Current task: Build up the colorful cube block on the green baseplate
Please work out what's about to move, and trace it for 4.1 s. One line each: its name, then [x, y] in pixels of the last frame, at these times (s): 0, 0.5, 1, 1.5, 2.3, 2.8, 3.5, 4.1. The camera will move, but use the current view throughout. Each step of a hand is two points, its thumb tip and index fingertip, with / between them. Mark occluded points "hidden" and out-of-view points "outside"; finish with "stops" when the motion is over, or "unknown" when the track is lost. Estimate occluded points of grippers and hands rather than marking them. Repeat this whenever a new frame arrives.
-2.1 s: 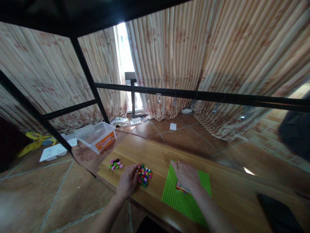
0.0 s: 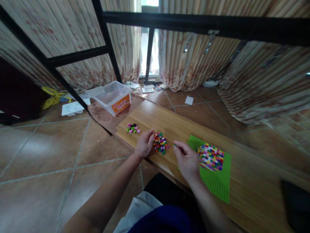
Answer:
small teal brick: [174, 145] [228, 147] [226, 145] [229, 144] [212, 143] [207, 144] stops
right hand: [176, 147]/[173, 143] [228, 149]/[225, 144] [228, 146]/[223, 142] [229, 145]/[227, 141] [214, 143]/[211, 140] [209, 144]/[206, 144] stops

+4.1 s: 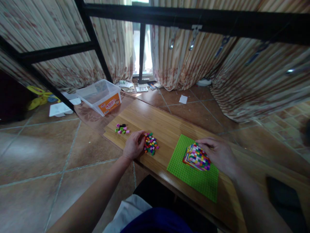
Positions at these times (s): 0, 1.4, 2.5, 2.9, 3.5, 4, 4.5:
small red-pink brick: [157, 147] [157, 147] [157, 148] [156, 149] [156, 154] stops
right hand: [199, 143]/[194, 144] [199, 143]/[193, 141] [158, 149]/[157, 149] [157, 151]/[156, 153] [159, 155]/[154, 158] stops

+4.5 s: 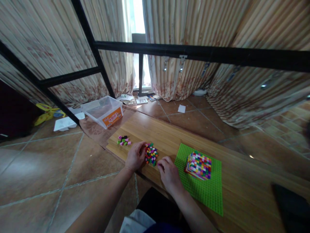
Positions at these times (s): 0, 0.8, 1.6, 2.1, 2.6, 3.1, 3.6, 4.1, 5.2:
small red-pink brick: [157, 164] [200, 152] [198, 152] [198, 152] hidden hidden hidden hidden hidden
small green brick: hidden hidden hidden hidden hidden hidden hidden [156, 151] [196, 167]
left hand: [145, 147]/[147, 144] [145, 147]/[147, 143] [145, 148]/[147, 144] [146, 148]/[148, 144] [145, 148]/[147, 144] [144, 148]/[147, 144] [143, 147]/[146, 142] [143, 147]/[146, 143] [153, 154]/[153, 144]
right hand: [160, 165]/[156, 167] [202, 152]/[200, 152] [199, 152]/[196, 153] [199, 152]/[197, 154] [216, 153]/[214, 151] [163, 157]/[160, 157] [154, 146]/[150, 146] [157, 150]/[156, 151] [199, 171]/[197, 167]

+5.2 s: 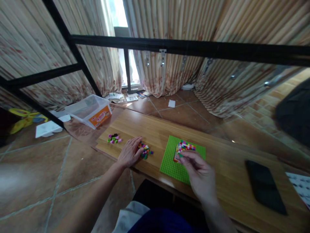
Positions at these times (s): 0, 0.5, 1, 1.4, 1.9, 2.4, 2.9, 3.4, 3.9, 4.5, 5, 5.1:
small green brick: [181, 155] [189, 142] [187, 142] [187, 142] [187, 141] [186, 141] hidden hidden hidden hidden hidden hidden
small purple brick: [152, 153] [152, 153] [152, 153] [152, 153] [152, 153] [152, 153] [152, 153] [152, 153] [152, 153] [177, 159] [194, 144] [189, 143]
right hand: [183, 157]/[182, 154] [191, 143]/[190, 141] [186, 143]/[187, 140] [188, 143]/[187, 140] [187, 141]/[187, 140] [188, 141]/[185, 140] [189, 142]/[188, 138] [164, 161]/[159, 159] [153, 154]/[152, 154] [176, 161]/[176, 157] [194, 145]/[192, 143] [192, 144]/[189, 143]

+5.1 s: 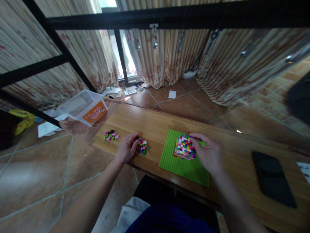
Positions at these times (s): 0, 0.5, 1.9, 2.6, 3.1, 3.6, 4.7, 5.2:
small dark green brick: hidden hidden hidden hidden [142, 154] [149, 163] [195, 135] [191, 136]
left hand: [138, 140]/[139, 135] [138, 140]/[139, 135] [138, 141]/[139, 136] [136, 140]/[139, 136] [135, 140]/[138, 135] [128, 138]/[129, 130] [132, 137]/[132, 132] [132, 137]/[132, 133]
right hand: [192, 138]/[189, 136] [190, 138]/[185, 133] [188, 136]/[187, 132] [163, 160]/[161, 156] [142, 154]/[144, 152] [150, 164]/[148, 162] [198, 138]/[190, 135] [193, 137]/[187, 127]

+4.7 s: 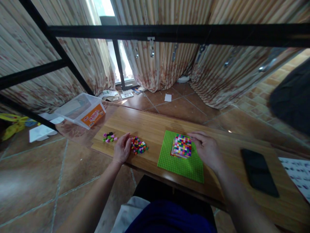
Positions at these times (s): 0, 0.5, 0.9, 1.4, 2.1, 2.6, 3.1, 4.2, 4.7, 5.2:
small olive brick: [148, 148] [148, 148] [148, 148] [148, 148] [148, 148] [148, 148] [148, 149] [187, 136] [188, 135] [190, 136]
right hand: [193, 137]/[186, 135] [188, 137]/[183, 128] [187, 137]/[181, 126] [187, 137]/[182, 125] [187, 138]/[183, 128] [178, 153]/[174, 146] [148, 151]/[147, 150] [190, 138]/[185, 137] [190, 138]/[186, 134] [192, 137]/[189, 135]

